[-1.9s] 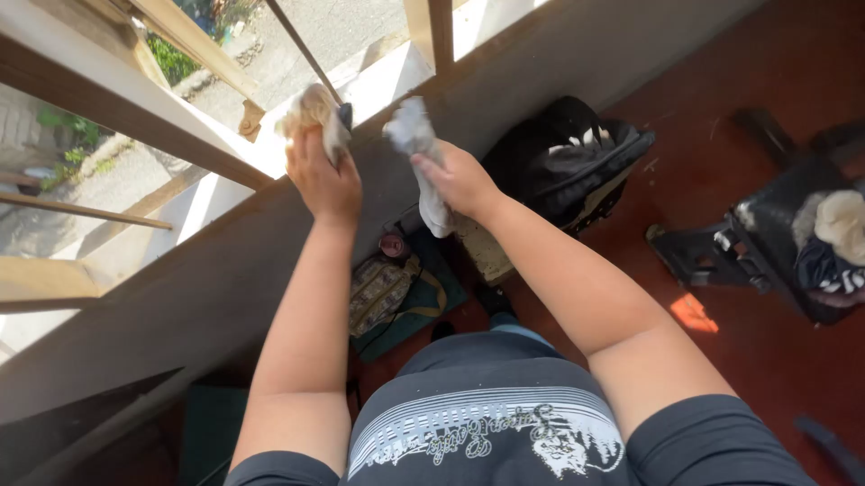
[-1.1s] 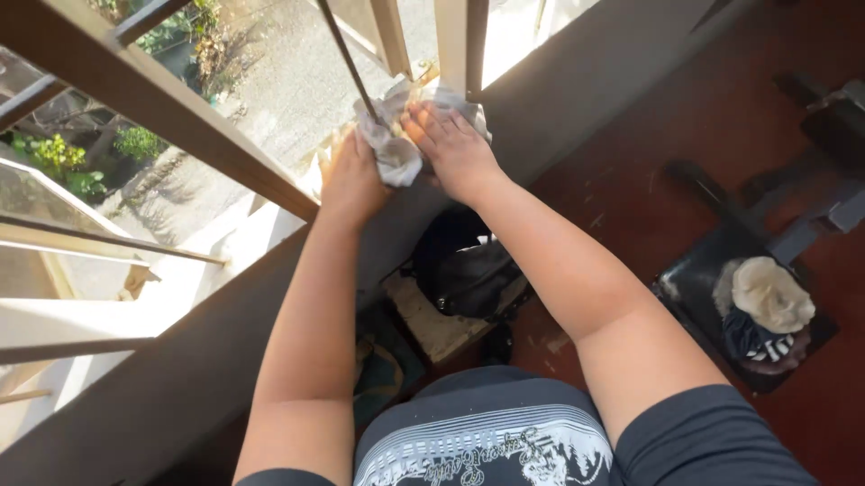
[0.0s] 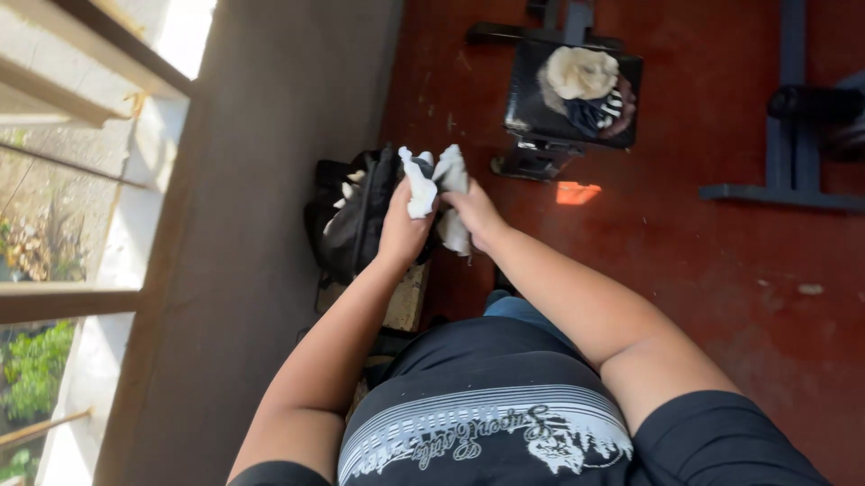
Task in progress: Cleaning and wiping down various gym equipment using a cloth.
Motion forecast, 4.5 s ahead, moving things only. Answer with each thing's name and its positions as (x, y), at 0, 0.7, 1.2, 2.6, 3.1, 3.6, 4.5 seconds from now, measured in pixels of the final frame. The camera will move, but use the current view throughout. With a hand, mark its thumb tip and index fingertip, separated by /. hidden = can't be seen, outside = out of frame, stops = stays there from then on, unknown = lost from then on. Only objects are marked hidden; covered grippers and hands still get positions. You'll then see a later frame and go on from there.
round white cloth with dark patch: (419, 182) (808, 111) outside outside outside outside outside
round beige cloth with dark patch: (453, 196) (831, 153) outside outside outside outside outside
left hand: (439, 197)/(428, 176) outside/(809, 137) outside outside outside outside outside
right hand: (440, 198)/(446, 178) (857, 133)/outside outside outside outside outside outside

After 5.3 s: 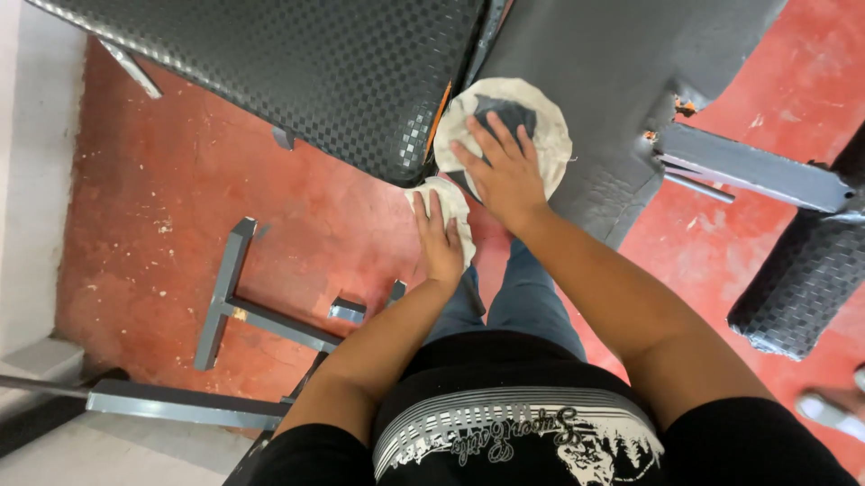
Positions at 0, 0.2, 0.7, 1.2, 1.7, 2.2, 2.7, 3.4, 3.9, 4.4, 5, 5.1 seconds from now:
round white cloth with dark patch: (443, 219) (440, 211) (453, 241) (490, 276) (395, 446) (371, 485) outside (319, 449) (284, 461) (301, 404) (268, 422) (275, 414)
round beige cloth with dark patch: (503, 140) (500, 146) (486, 156) (465, 188) (358, 416) (318, 468) (314, 450) (313, 409) (323, 361) (263, 417) (231, 404) (232, 407)
left hand: (453, 220)/(434, 190) (456, 215)/(424, 181) (461, 222)/(430, 215) (501, 272)/(470, 263) (379, 446)/(373, 454) outside outside (321, 434)/(297, 445) (291, 448)/(267, 460) (312, 392)/(290, 411) (271, 412)/(253, 435) (278, 408)/(271, 427)
right hand: (469, 165)/(451, 146) (469, 174)/(450, 152) (455, 189)/(434, 182) (449, 209)/(426, 215) (354, 419)/(338, 431) (340, 476)/outside (341, 447)/(332, 454) (321, 409)/(302, 411) (320, 370)/(317, 360) (271, 406)/(275, 405) (260, 392)/(253, 411) (253, 401)/(253, 415)

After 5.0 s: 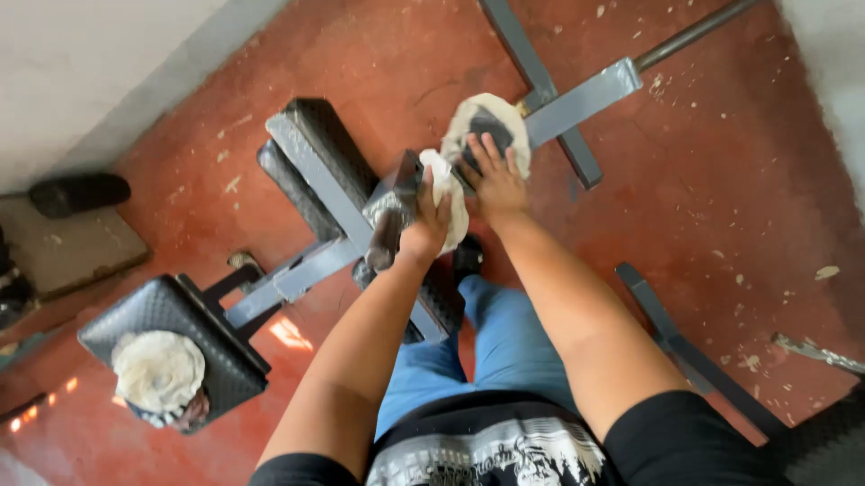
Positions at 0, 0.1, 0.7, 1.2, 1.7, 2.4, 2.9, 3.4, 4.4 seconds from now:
round white cloth with dark patch: (443, 200) (444, 201) (621, 71) (615, 71) (640, 66) (594, 97) (542, 121) (507, 163) (412, 289)
round beige cloth with dark patch: (487, 139) (483, 143) outside outside outside outside outside (670, 103) (373, 195)
left hand: (448, 196)/(443, 181) (447, 209)/(429, 182) (653, 101)/(658, 37) (649, 93)/(645, 49) (669, 89)/(667, 42) (609, 116)/(593, 68) (555, 135)/(545, 92) (520, 184)/(523, 129) (464, 269)/(402, 259)
right hand: (478, 192)/(459, 161) (475, 179)/(456, 162) outside outside outside outside outside (657, 95)/(683, 89) (410, 238)/(402, 228)

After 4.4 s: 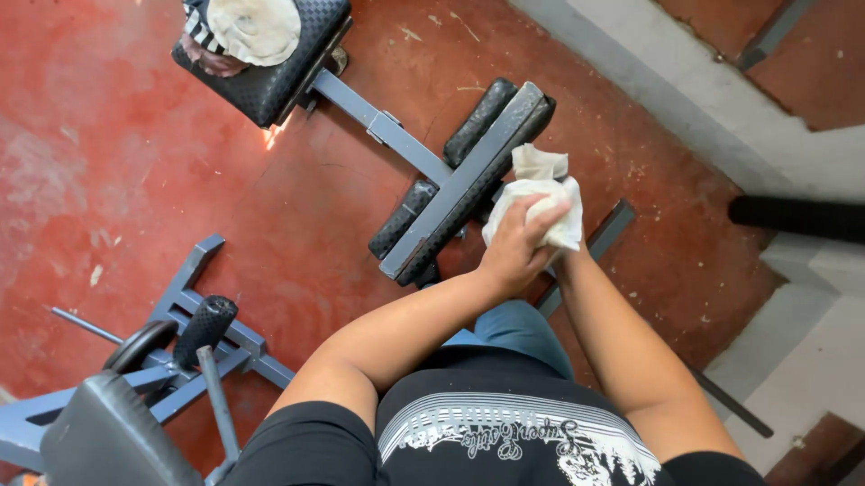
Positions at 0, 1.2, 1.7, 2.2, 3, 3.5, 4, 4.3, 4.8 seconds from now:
round white cloth with dark patch: (535, 216) (498, 215) (502, 204) (493, 228) (408, 248) (402, 244) (418, 184) (434, 182) (433, 192)
round beige cloth with dark patch: (541, 166) (543, 200) (537, 179) (556, 188) (440, 154) (443, 189) (399, 158) (484, 87) (487, 105)
left hand: (559, 245)/(569, 203) (498, 221)/(487, 210) (502, 197)/(495, 198) (478, 223)/(476, 220) (419, 276)/(435, 250) (413, 271)/(428, 244) (416, 181)/(443, 172) (463, 215)/(461, 174) (466, 218)/(462, 185)
right hand: (518, 203)/(515, 194) (563, 217)/(545, 193) (540, 182)/(536, 175) (564, 183)/(556, 180) (443, 175)/(436, 152) (441, 216)/(428, 202) (436, 175)/(389, 143) (496, 127)/(462, 104) (479, 141)/(464, 117)

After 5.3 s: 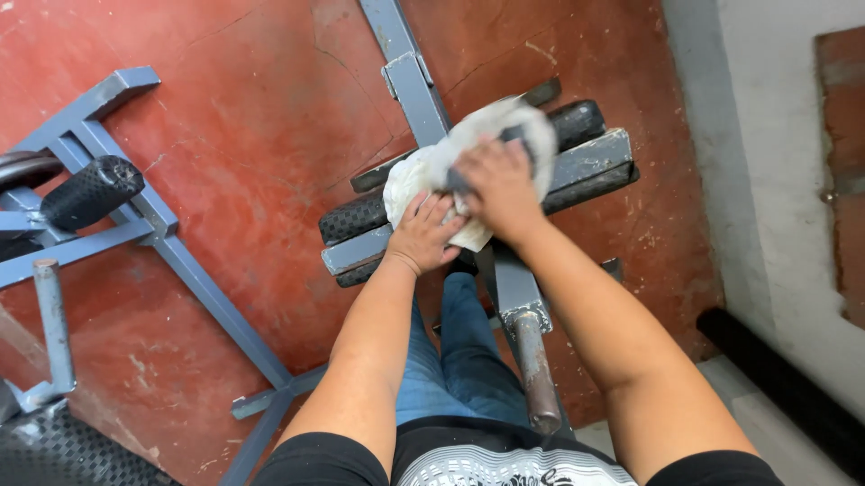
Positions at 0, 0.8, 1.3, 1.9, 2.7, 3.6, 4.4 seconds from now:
round white cloth with dark patch: (430, 198) (434, 165) (420, 187) (372, 197) (302, 92) outside (392, 56)
round beige cloth with dark patch: (497, 155) (570, 125) (540, 189) (441, 83) (426, 91) (394, 17) (439, 117)
left hand: (465, 240)/(474, 209) (450, 198)/(462, 165) (429, 217)/(444, 194) (368, 217)/(392, 193) (289, 68)/(287, 60) outside (362, 100)/(399, 91)
right hand: (477, 191)/(467, 156) (540, 167)/(538, 126) (555, 222)/(530, 196) (425, 122)/(406, 99) (410, 141)/(412, 87) (344, 26)/(362, 11) (390, 128)/(402, 114)

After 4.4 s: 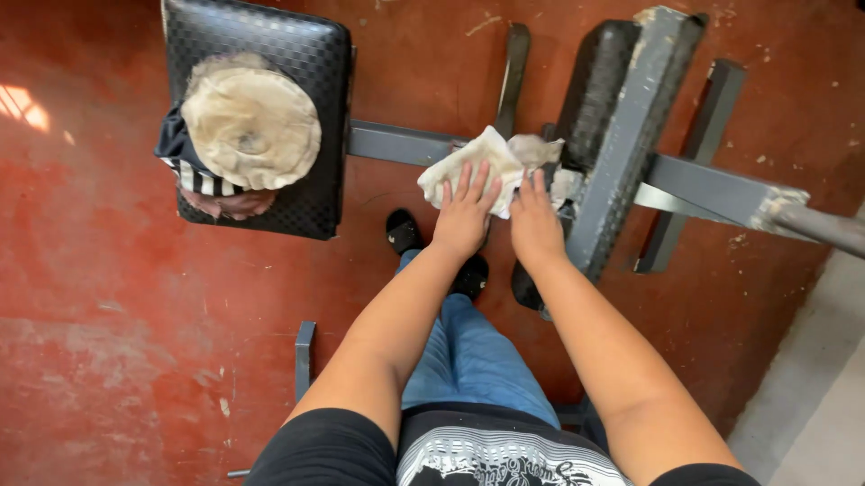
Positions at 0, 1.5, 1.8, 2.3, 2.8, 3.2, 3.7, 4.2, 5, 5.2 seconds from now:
round white cloth with dark patch: (472, 173) (547, 255) outside (738, 161) (730, 152) (703, 304) (614, 479) outside outside outside
round beige cloth with dark patch: (543, 169) (609, 281) outside (768, 219) (788, 211) (663, 328) outside outside outside outside
left hand: (486, 216)/(498, 185) (532, 286)/(558, 269) (773, 241)/outside (710, 214)/(710, 180) (702, 224)/(714, 191) (696, 323)/(674, 308) outside/(610, 467) outside outside outside
right hand: (524, 211)/(518, 195) (615, 302)/(603, 282) outside (718, 255)/(784, 221) (782, 241)/(768, 207) (655, 343)/(673, 325) outside outside outside outside

